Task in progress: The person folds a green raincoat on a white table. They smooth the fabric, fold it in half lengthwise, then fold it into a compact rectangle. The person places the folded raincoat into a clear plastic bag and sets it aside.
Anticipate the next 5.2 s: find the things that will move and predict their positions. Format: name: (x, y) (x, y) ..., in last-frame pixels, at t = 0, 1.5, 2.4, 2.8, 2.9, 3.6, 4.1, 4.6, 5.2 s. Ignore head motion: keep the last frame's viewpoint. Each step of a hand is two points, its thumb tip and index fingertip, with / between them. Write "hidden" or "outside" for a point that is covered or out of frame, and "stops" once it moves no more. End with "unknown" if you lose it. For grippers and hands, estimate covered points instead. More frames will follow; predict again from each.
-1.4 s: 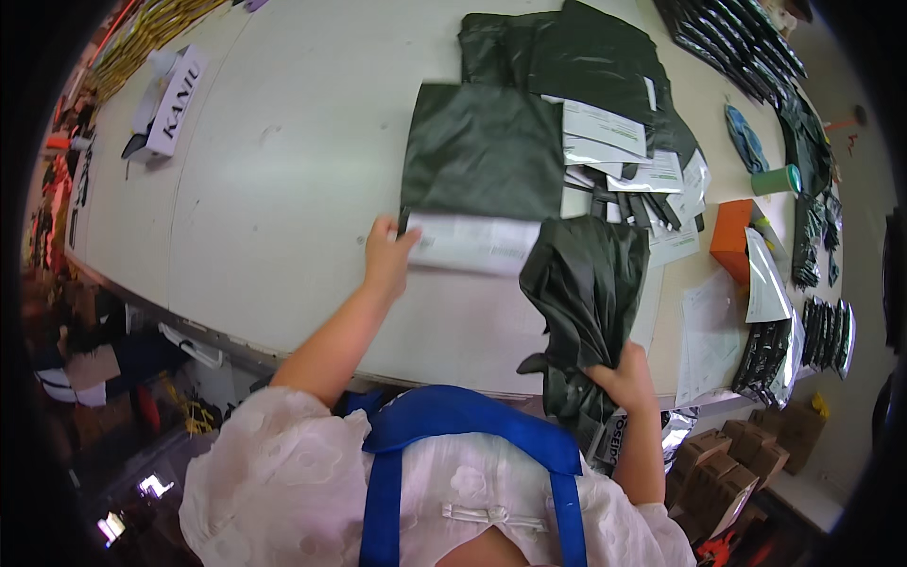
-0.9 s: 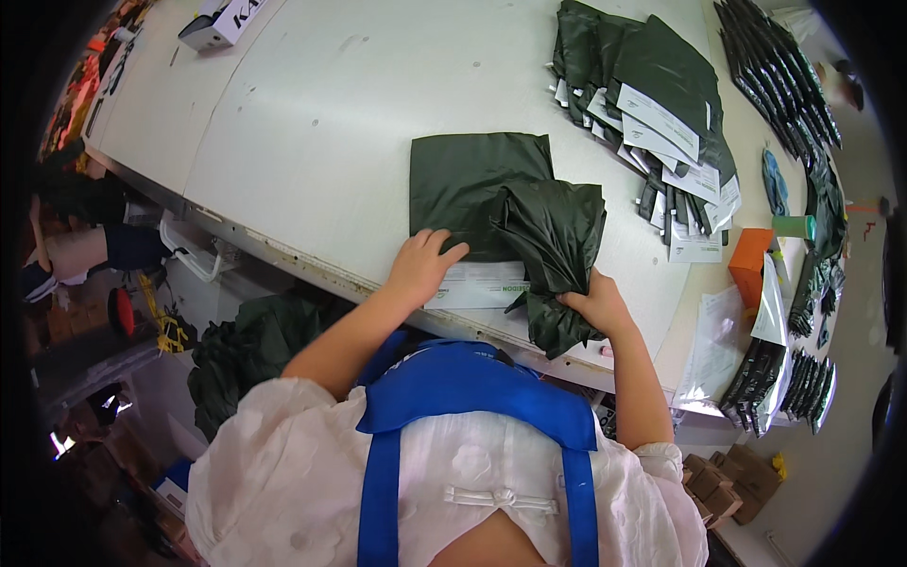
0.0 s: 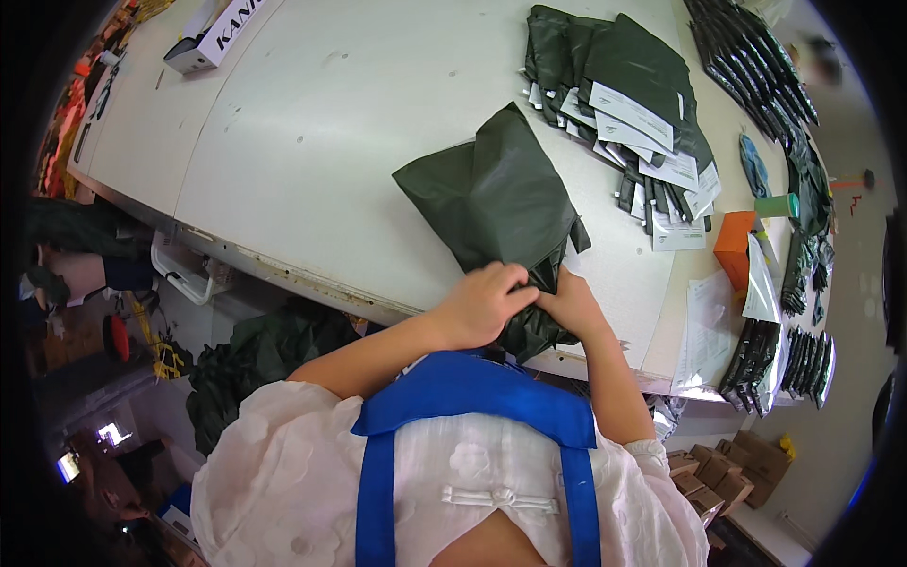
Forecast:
green pouch with clear printed front: (489, 191) (537, 208) (538, 192) (521, 195) (515, 199) (524, 196) (518, 197) (520, 203) (509, 200)
folded green raincoat: (536, 305) (524, 275) (525, 258) (517, 265) (512, 270) (509, 274) (512, 282) (509, 293) (497, 287)
left hand: (516, 302)/(537, 281) (475, 295)/(479, 250) (516, 274)/(484, 238) (518, 290)/(477, 263) (515, 293)/(476, 263) (491, 252)/(468, 224) (480, 271)/(472, 213) (493, 272)/(478, 208) (476, 278)/(450, 223)
right hand: (535, 295)/(550, 277) (549, 242)/(556, 228) (559, 233)/(562, 208) (534, 242)/(534, 228) (523, 238)/(521, 218) (514, 223)/(514, 199) (513, 220)/(513, 194) (493, 208)/(500, 181) (475, 211)/(480, 184)

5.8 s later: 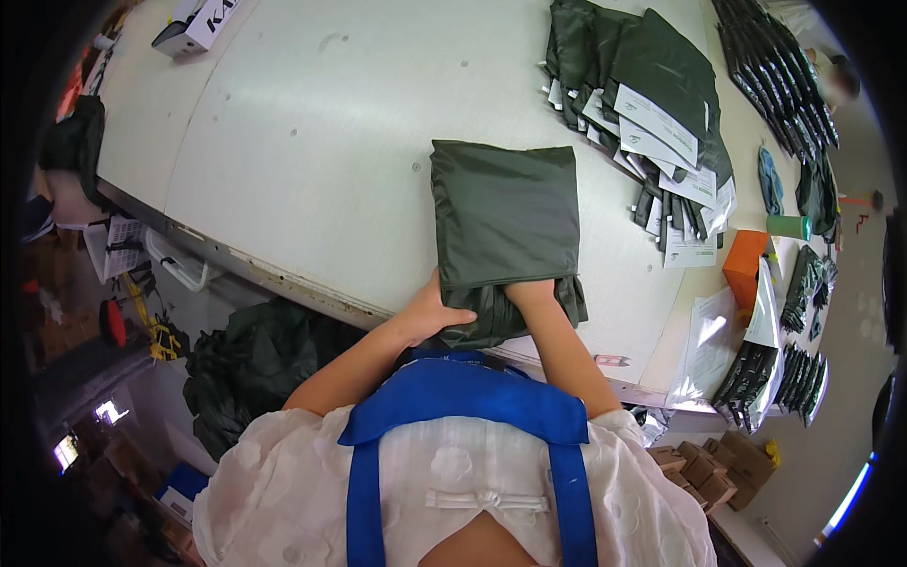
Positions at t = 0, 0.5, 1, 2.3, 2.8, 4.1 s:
green pouch with clear printed front: (506, 223) (493, 252) (519, 243) (523, 322) (530, 322) (459, 192)
folded green raincoat: (496, 312) (491, 336) (463, 257) (495, 305) (502, 306) hidden
left hand: (472, 318)/(462, 260) (450, 344)/(430, 289) (430, 233)/(438, 210) (483, 287)/(492, 290) (479, 279)/(482, 273) (476, 287)/(485, 276)
right hand: (489, 268)/(503, 234) (533, 314)/(535, 313) (517, 319)/(513, 324) (516, 265)/(516, 234) (525, 262)/(530, 240) (554, 297)/(549, 277)

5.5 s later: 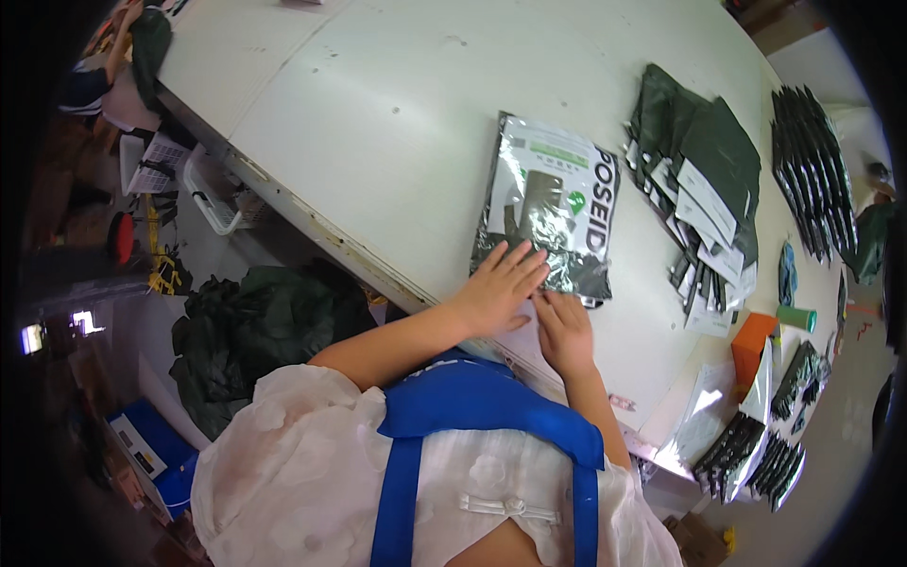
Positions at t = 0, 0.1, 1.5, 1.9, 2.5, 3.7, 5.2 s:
green pouch with clear printed front: (547, 210) (547, 211) (554, 329) (562, 334) (565, 332) (557, 324) (583, 299)
left hand: (524, 309)/(546, 268) (519, 296)/(544, 269) (532, 288)/(536, 281) (538, 305)/(539, 304) (526, 267)/(529, 257) (490, 279)/(493, 274) (523, 301)/(527, 280)
right hand: (551, 315)/(547, 297) (596, 303)/(612, 284) (569, 275)/(575, 238) (573, 282)/(576, 252) (585, 270)/(583, 257) (573, 266)/(586, 245) (528, 300)/(536, 279)

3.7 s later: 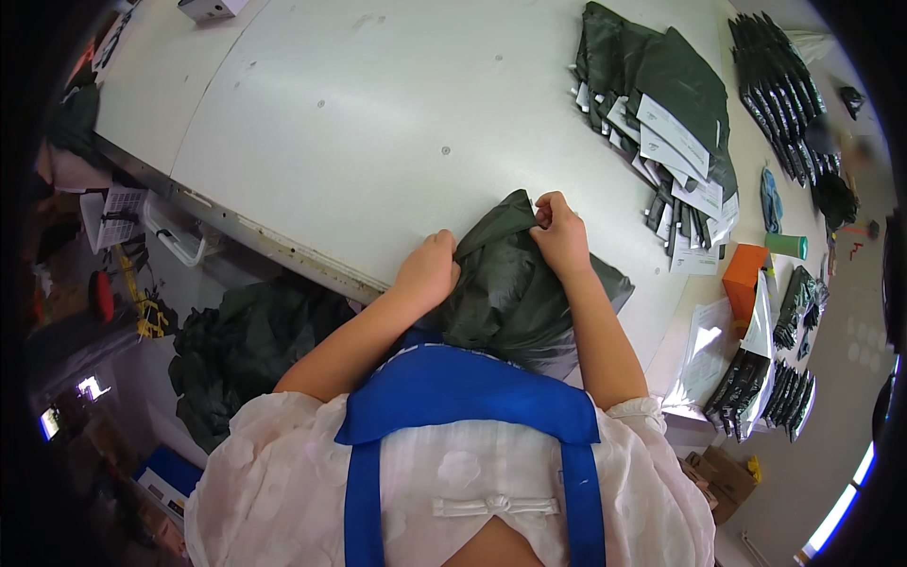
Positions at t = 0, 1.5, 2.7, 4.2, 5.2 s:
green pouch with clear printed front: (529, 291) (550, 261) (563, 263) (558, 267) (561, 254)
left hand: (450, 257)/(451, 251) (486, 274)/(485, 252) (526, 258)/(524, 250) (498, 282)/(492, 276) (493, 285)/(486, 284)
right hand: (535, 226)/(545, 202) (493, 272)/(497, 248) (498, 295)/(520, 252) (507, 286)/(514, 284) (543, 224)/(551, 224)

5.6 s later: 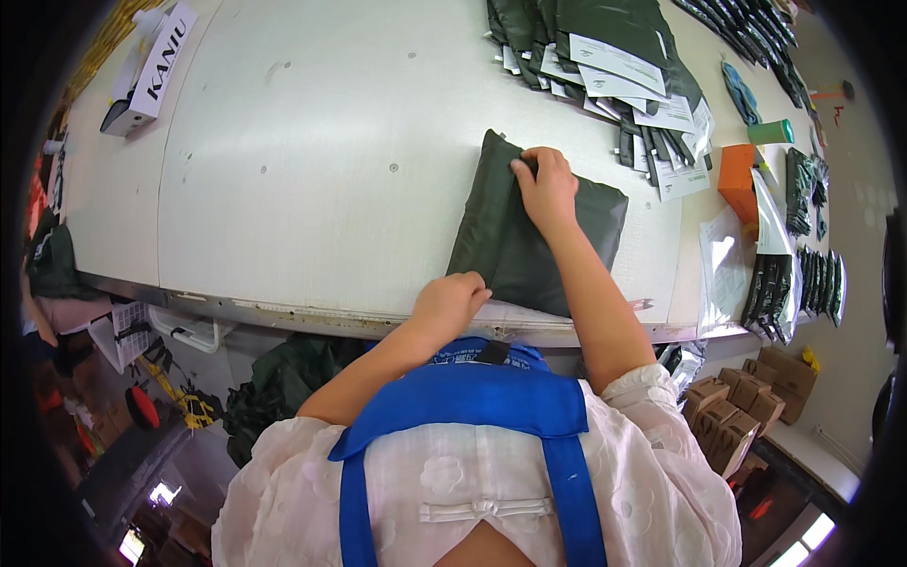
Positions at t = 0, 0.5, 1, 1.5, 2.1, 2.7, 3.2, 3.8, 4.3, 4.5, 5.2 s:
green pouch with clear printed front: (536, 227) (578, 248) (772, 324) (794, 293) hidden hidden hidden hidden hidden hidden hidden
loose green raincoat: hidden hidden hidden hidden hidden (318, 454) (335, 449) (256, 148) (387, 153) (363, 148) (407, 188)
left hand: (485, 289)/(474, 284) (532, 261)/(536, 232) (641, 360)/(657, 325) (615, 308)/(607, 288) (444, 369)/(432, 353) (331, 493)/(321, 482) (274, 488)/(290, 468) unknown
right hand: (519, 169)/(535, 156) (521, 303)/(590, 249) (783, 388)/(786, 376) (787, 321)/(783, 316) (643, 285)/(651, 267) (354, 432)/(298, 415) (336, 493)/(289, 472) (729, 147)/(712, 118) (592, 168)/(616, 130) (488, 234)/(495, 181) (666, 224)/(709, 209)

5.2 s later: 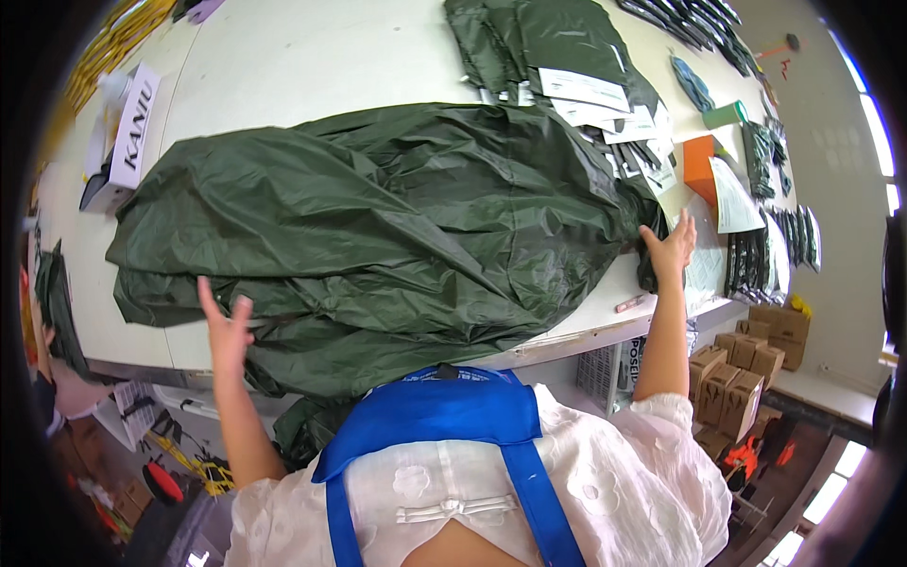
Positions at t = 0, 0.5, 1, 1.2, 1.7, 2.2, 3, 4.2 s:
loose green raincoat: (397, 234) (455, 192) (364, 156) (353, 181) (359, 202) (376, 218) (365, 231) (369, 237)
left hand: (239, 306)/(208, 281) (472, 311)/(493, 264) (398, 230)/(436, 239) (407, 279)/(409, 268) (361, 344)/(337, 309) (459, 325)/(462, 309) (358, 306)/(347, 289) (353, 300)/(343, 300)
right hand: (645, 234)/(681, 213) (797, 166)/(801, 153) (465, 301)/(433, 271) (443, 296)/(435, 263) (531, 261)/(543, 238) (574, 244)/(566, 252) (556, 246)/(534, 242) (470, 349)/(459, 343)

